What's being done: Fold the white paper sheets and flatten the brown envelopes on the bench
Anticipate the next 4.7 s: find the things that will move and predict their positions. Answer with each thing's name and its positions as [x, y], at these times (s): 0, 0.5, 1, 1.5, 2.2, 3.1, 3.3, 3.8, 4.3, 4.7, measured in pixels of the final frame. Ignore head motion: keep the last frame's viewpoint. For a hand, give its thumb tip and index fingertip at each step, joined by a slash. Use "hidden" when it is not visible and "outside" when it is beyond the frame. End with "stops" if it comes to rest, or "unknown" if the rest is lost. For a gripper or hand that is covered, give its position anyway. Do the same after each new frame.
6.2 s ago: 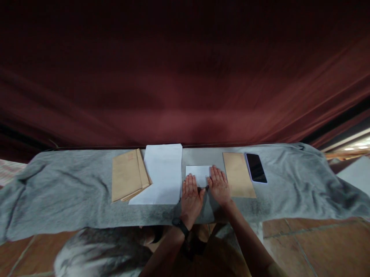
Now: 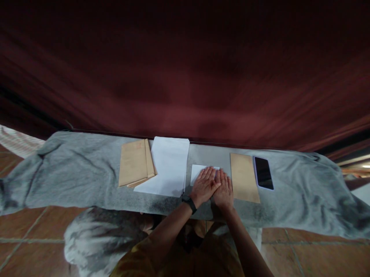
left hand: [219, 185]/[216, 171] [208, 181]/[207, 168] [221, 187]/[223, 178] [222, 178]/[223, 168] [207, 189]/[206, 175] [211, 184]/[209, 171] [211, 181]/[207, 169] [208, 180]/[200, 166] [211, 182]/[200, 165] [212, 184]/[200, 166]
right hand: [215, 185]/[218, 172] [214, 191]/[214, 179] [216, 197]/[214, 186] [216, 196]/[215, 185] [216, 193]/[215, 182] [213, 180]/[215, 168] [214, 180]/[215, 169] [213, 179]/[217, 168] [213, 196]/[216, 183] [215, 201]/[217, 188]

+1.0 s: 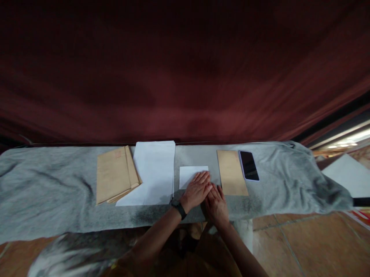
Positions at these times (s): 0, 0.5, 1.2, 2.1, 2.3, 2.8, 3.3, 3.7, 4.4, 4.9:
left hand: [210, 186]/[212, 177] [210, 177]/[211, 166] [196, 190]/[194, 176] [199, 185]/[197, 172] [200, 182]/[195, 170] [196, 181]/[187, 168] [200, 183]/[187, 167] [201, 184]/[187, 168] [200, 183]/[187, 169] [196, 183]/[187, 168]
right hand: [206, 198]/[203, 186] [206, 196]/[204, 185] [206, 194]/[204, 182] [202, 180]/[203, 168] [202, 180]/[203, 168] [201, 180]/[205, 167] [203, 197]/[204, 183] [206, 202]/[206, 188] [202, 177]/[204, 167] [199, 183]/[203, 171]

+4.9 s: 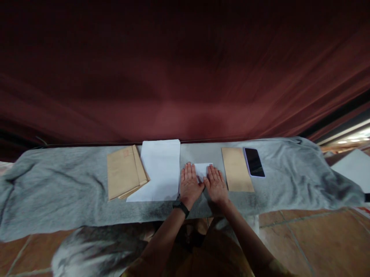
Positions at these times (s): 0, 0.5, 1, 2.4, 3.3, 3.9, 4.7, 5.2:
left hand: [202, 180]/[192, 166] [203, 192]/[202, 179] [202, 192]/[201, 179] [208, 179]/[203, 166] [215, 178]/[215, 167] [195, 170]/[192, 160] [196, 171]/[196, 172] [191, 175]/[187, 167]
right hand: [205, 180]/[208, 168] [205, 179]/[209, 168] [206, 179]/[209, 168] [210, 192]/[210, 180] [210, 195]/[212, 181] [210, 194]/[213, 180] [208, 196]/[208, 180] [212, 177]/[204, 183]

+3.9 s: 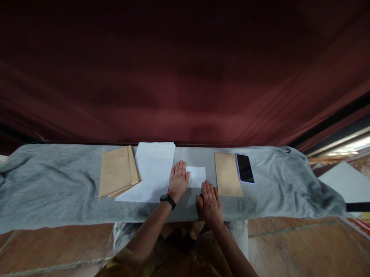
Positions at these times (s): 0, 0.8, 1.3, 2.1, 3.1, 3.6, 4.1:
left hand: [188, 174]/[185, 163] [188, 174]/[188, 175] [183, 178]/[180, 169] [189, 184]/[191, 174] [185, 191]/[190, 180] stops
right hand: [200, 198]/[204, 184] [198, 199]/[199, 183] [203, 181]/[195, 187] [198, 190]/[200, 177] [197, 179]/[196, 170] [198, 177]/[197, 171] [195, 189]/[193, 178]

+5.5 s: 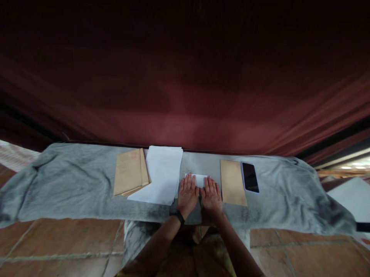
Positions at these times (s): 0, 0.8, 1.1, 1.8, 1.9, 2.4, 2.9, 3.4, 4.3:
left hand: [196, 188]/[194, 176] [197, 195]/[196, 182] [196, 195]/[197, 182] [209, 190]/[209, 179] [204, 187]/[202, 176] [192, 198]/[196, 189] [190, 195]/[196, 189] [192, 178]/[193, 179] [192, 191]/[196, 180]
right hand: [203, 190]/[206, 179] [205, 192]/[209, 180] [205, 194]/[208, 182] [204, 200]/[208, 187] [205, 199]/[208, 187] [205, 198]/[208, 186] [205, 198]/[208, 187] [213, 185]/[212, 185] [202, 190]/[201, 180]

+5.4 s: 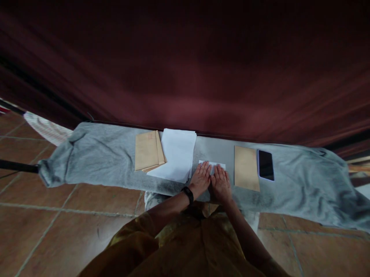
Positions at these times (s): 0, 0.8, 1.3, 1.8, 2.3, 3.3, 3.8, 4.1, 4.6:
left hand: [209, 178]/[211, 167] [218, 176]/[215, 164] [209, 174]/[207, 163] [209, 175]/[207, 163] [210, 175]/[207, 163] [212, 178]/[210, 165] [213, 179]/[211, 165] [210, 178]/[211, 166] [209, 178]/[211, 166]
right hand: [213, 178]/[214, 168] [220, 179]/[221, 168] [215, 175]/[219, 166] [213, 175]/[215, 166] [216, 176]/[219, 166] [217, 176]/[221, 166] [218, 177]/[222, 167] [214, 175]/[216, 165] [210, 174]/[211, 166]

